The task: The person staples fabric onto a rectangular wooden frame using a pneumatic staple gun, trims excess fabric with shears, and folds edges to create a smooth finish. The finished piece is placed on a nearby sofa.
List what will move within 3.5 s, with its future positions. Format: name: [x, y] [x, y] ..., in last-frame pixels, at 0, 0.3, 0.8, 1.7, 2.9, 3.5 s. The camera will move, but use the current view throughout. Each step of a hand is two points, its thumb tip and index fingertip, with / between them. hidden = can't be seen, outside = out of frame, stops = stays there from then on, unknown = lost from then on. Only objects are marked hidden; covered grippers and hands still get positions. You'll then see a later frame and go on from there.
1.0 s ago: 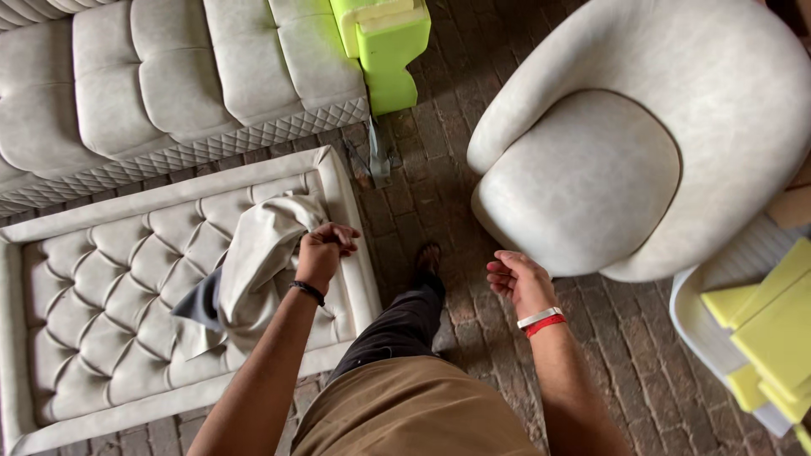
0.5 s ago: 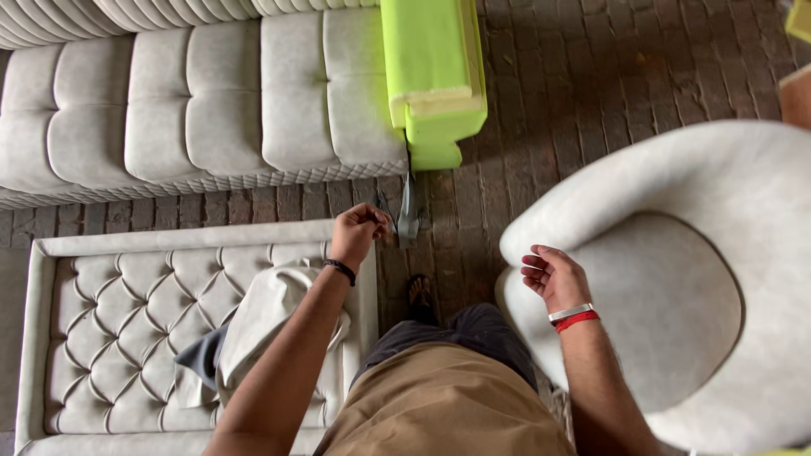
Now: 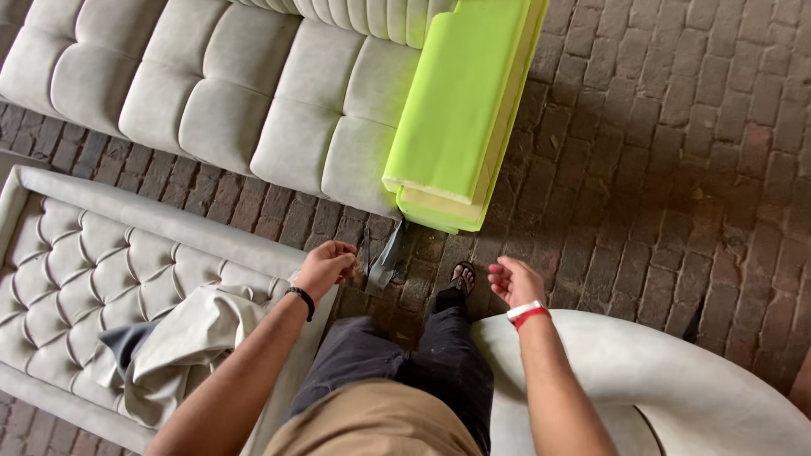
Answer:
lime green foam-padded armrest panel: [456, 101] [456, 101] [467, 119] [463, 123] [380, 144] [259, 213]
left hand: [350, 256]/[353, 253] [380, 216]/[369, 209] [401, 187]/[388, 187] [393, 170]/[384, 182] [295, 193]/[255, 178] [176, 281]/[137, 297]
right hand: [505, 258]/[500, 260] [465, 203]/[481, 201] [477, 177]/[474, 190] [473, 177]/[502, 200] [411, 170]/[392, 186] [277, 187]/[242, 153]

